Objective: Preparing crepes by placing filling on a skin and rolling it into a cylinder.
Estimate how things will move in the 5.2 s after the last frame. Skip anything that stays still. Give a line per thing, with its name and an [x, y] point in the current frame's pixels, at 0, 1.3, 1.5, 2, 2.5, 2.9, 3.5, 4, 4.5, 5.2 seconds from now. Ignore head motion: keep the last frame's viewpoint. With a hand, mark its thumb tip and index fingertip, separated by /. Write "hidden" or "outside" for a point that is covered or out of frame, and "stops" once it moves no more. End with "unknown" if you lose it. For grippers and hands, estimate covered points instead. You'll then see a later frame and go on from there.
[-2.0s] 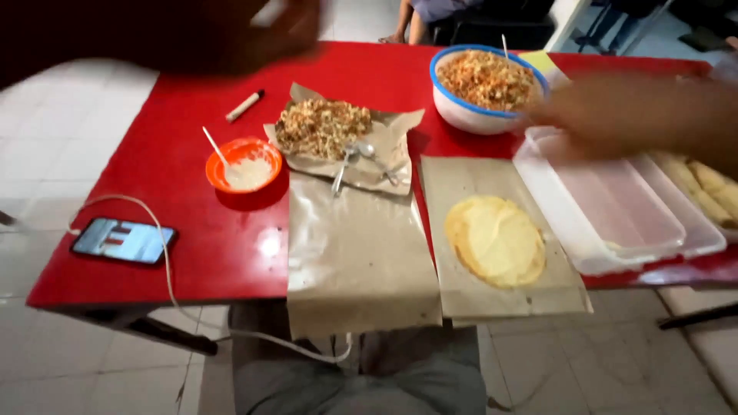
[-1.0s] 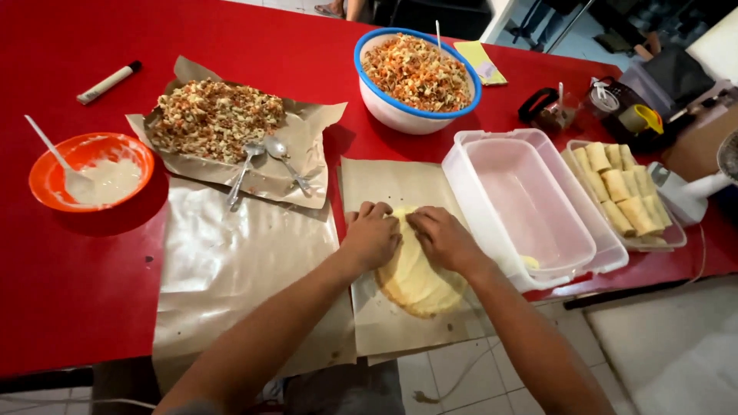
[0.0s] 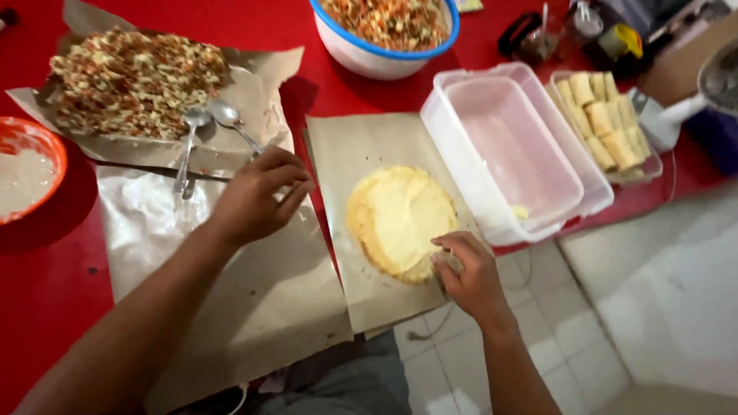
thin yellow crepe skin: [408, 221] [408, 221] [398, 197] [400, 207] [417, 218] [414, 220] [457, 233] [459, 250] [242, 271] outside
left hand: [309, 184]/[307, 181] [252, 187]/[257, 179] [254, 187]/[261, 180] [257, 188]/[265, 181] [264, 197]/[275, 189] [270, 203]/[281, 193] [271, 204]/[275, 203] [326, 242]/[326, 195] [156, 259]/[176, 242] outside
right hand: [437, 256]/[433, 242] [388, 228]/[367, 225] [382, 230]/[365, 228] [383, 232]/[389, 218] [431, 204]/[430, 188] [412, 214]/[422, 200] [472, 214]/[474, 193] [467, 220]/[467, 174] [315, 264]/[306, 212] [255, 357]/[237, 358]

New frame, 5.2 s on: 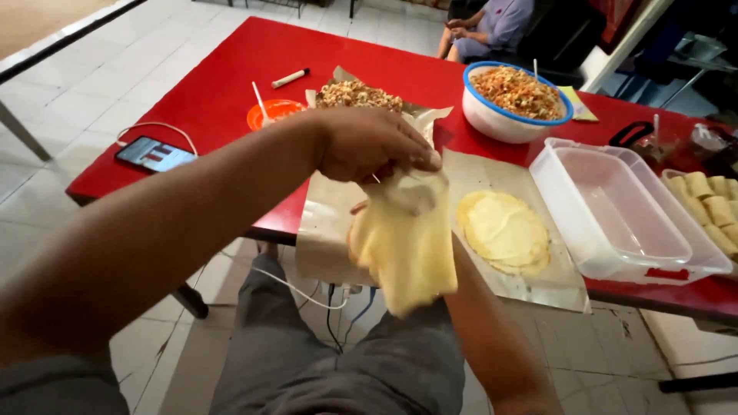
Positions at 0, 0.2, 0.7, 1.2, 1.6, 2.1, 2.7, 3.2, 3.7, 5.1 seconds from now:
thin yellow crepe skin: [408, 244] [389, 279] [383, 244] [374, 220] stops
left hand: [431, 165]/[427, 167] [411, 213]/[412, 221] [369, 228]/[377, 232] [359, 194]/[367, 198] [355, 184]/[362, 184] [346, 161]/[348, 149] [361, 225]/[353, 193] [359, 222]/[349, 192] [359, 227]/[355, 196] [369, 245]/[369, 245]
right hand: [392, 230]/[376, 236] [419, 220]/[379, 223] [423, 237]/[411, 233] [416, 201]/[406, 198] [397, 197]/[395, 192] [411, 178]/[414, 164] [374, 243]/[390, 203] [380, 236]/[396, 203] [383, 238]/[392, 210] [385, 250]/[382, 245]

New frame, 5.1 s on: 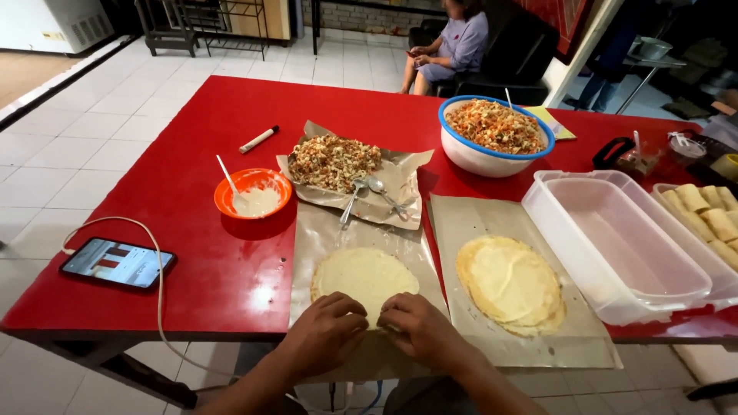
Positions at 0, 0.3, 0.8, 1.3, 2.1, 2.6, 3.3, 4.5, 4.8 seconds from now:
metal spoon: [352, 201] [352, 201] [352, 201] [352, 201] [352, 201] [367, 180] [344, 175] [325, 259] [336, 259]
left hand: [365, 329]/[364, 329] [365, 330]/[362, 332] [353, 345]/[355, 344] [345, 334]/[347, 329] [328, 226]/[353, 217] [364, 192]/[369, 194] [343, 173]/[344, 168] [307, 239]/[323, 229] [320, 243]/[327, 246]
right hand: [384, 331]/[379, 326] [385, 335]/[380, 326] [388, 338]/[384, 332] [392, 327]/[386, 315] [395, 319]/[387, 306] [438, 319]/[432, 305] [461, 312]/[455, 289] [401, 212]/[395, 198] [406, 209]/[403, 197]

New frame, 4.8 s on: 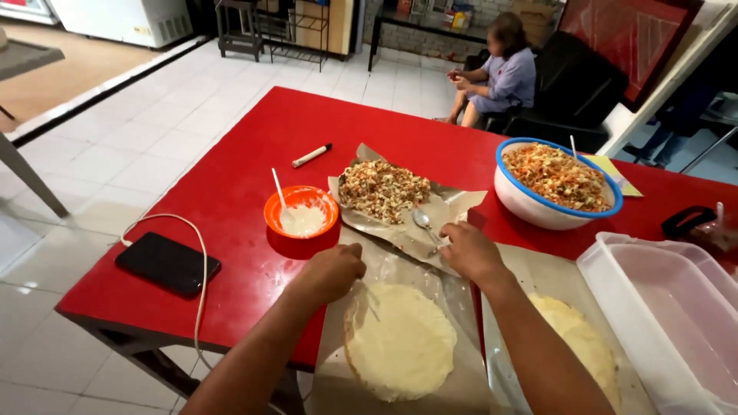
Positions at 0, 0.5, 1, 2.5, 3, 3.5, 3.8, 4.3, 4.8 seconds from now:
metal spoon: [366, 290] [371, 197] [374, 212] stops
metal spoon: [429, 228] [425, 230] [422, 228] [419, 201] [419, 198] [423, 204] [434, 203] [421, 209] [426, 206]
left hand: [352, 272]/[360, 276] [363, 195]/[360, 194] [374, 217]/[382, 212] [375, 218]/[381, 211] [371, 218]/[378, 209] [370, 217]/[378, 207] [370, 217]/[377, 207] stops
right hand: [445, 250]/[443, 236] [445, 259]/[445, 236] [437, 259]/[440, 240] [437, 213]/[425, 206] [434, 206]/[424, 202] [444, 211]/[432, 203] [445, 210]/[443, 209] [444, 222]/[429, 213] [446, 217]/[429, 207]

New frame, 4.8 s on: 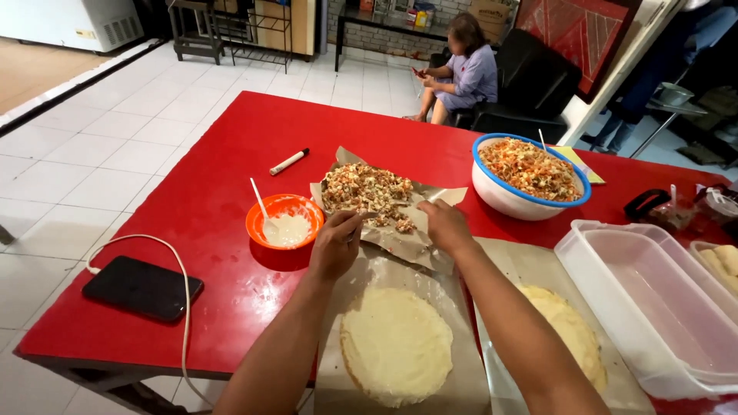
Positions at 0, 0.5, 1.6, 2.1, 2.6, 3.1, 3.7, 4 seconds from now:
metal spoon: [364, 216] [363, 218] [367, 216] [365, 220] [364, 219] [358, 209] [351, 204] [359, 212]
metal spoon: [413, 207] [416, 219] [427, 220] [420, 221] [424, 234] [400, 223] [415, 221] [431, 288]
left hand: [362, 225]/[367, 218] [364, 225]/[371, 216] [363, 224]/[368, 217] [364, 225]/[370, 221] [365, 225]/[370, 221] [356, 216]/[363, 206] [350, 214]/[356, 203] [357, 218]/[364, 209]
right hand: [434, 217]/[417, 208] [446, 226]/[428, 220] [447, 231]/[441, 225] [443, 224]/[436, 222] [440, 232]/[434, 231] [414, 224]/[410, 223] [429, 224]/[425, 218] [448, 294]/[441, 285]

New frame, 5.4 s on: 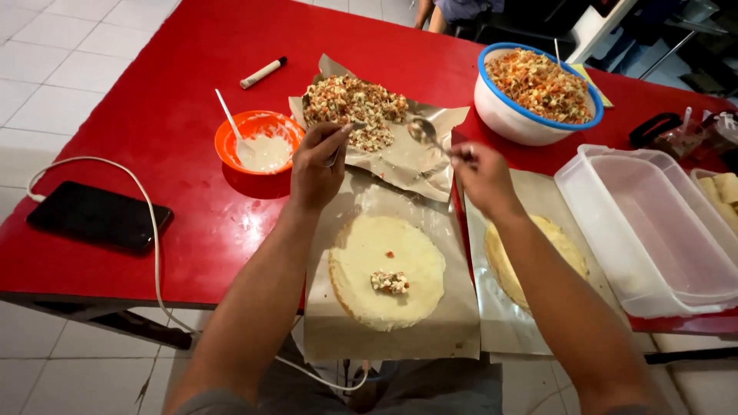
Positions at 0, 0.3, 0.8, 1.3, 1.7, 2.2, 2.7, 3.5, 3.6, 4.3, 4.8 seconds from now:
metal spoon: [347, 130] [346, 130] [349, 137] [349, 133] [347, 136] [342, 126] [371, 101] [388, 292] [388, 293] [388, 299] [381, 298]
metal spoon: [434, 139] [411, 97] [411, 113] [416, 138] [418, 142] [393, 148] [414, 277] [427, 276] [428, 277] [429, 254] [415, 269]
left hand: [345, 138]/[353, 128] [345, 140]/[353, 128] [348, 142]/[355, 136] [348, 140]/[356, 134] [347, 141]/[355, 135] [341, 137]/[348, 129] [349, 122]/[356, 107] [371, 307]/[390, 299] [371, 309]/[389, 299] [365, 319]/[385, 309] [375, 303]/[388, 297]
right hand: [452, 161]/[448, 154] [436, 109]/[430, 104] [427, 123]/[421, 124] [441, 139]/[437, 132] [435, 149]/[433, 145] [411, 149]/[410, 146] [441, 277]/[436, 272] [449, 281]/[439, 273] [448, 280]/[439, 272] [455, 264]/[447, 253] [444, 276]/[436, 265]

